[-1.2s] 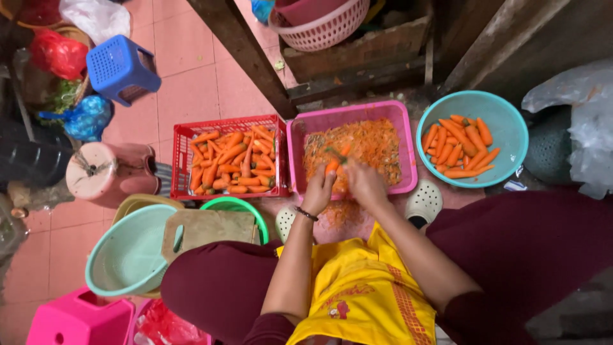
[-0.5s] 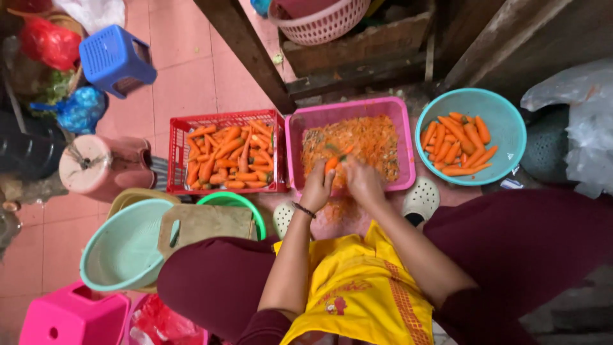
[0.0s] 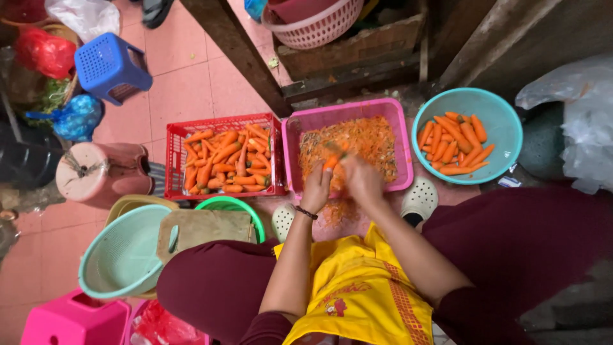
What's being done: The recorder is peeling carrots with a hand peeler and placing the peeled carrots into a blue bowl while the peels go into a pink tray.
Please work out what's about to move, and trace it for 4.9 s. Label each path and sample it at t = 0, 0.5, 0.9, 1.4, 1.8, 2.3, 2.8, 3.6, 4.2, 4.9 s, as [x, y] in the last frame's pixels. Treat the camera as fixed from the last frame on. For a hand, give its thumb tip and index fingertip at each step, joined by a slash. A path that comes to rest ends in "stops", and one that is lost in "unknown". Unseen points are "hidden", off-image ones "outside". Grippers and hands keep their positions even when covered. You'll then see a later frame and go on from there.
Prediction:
orange carrot: [332, 161] [332, 170] [337, 173] [342, 164] [334, 161] [321, 157] [341, 164] [313, 170] [322, 171] [325, 165]
green-handled peeler: [341, 155] [373, 145] [366, 143] [378, 145] [375, 145] [328, 174] [368, 145] [327, 173] [328, 171] [346, 157]
left hand: [329, 169]/[329, 164] [322, 170]/[327, 180] [322, 167]/[335, 186] [334, 172]/[331, 163] [334, 174]/[324, 162] [310, 169]/[312, 164] [330, 176]/[324, 167] [304, 171]/[309, 165] [317, 176]/[324, 173] [319, 174]/[321, 165]
right hand: [346, 162]/[350, 158] [356, 147]/[365, 144] [345, 154]/[349, 148] [358, 149]/[362, 147] [362, 150]/[366, 144] [333, 178]/[338, 176] [360, 148]/[356, 146] [334, 177]/[335, 171] [338, 179]/[337, 170] [349, 170]/[350, 164]

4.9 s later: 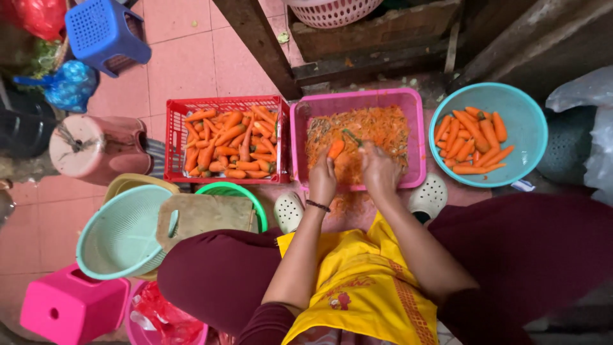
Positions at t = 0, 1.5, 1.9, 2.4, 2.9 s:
green-handled peeler: [357, 143] [352, 148] [357, 149] [333, 161] [363, 142]
left hand: [328, 160]/[331, 151] [329, 162]/[336, 176] [329, 162]/[334, 173] [323, 162]/[329, 167] [330, 165]/[335, 170]
right hand: [359, 157]/[361, 151] [359, 158]/[358, 154] [345, 156]/[359, 144] [344, 164]/[348, 162] [359, 151]/[364, 151]

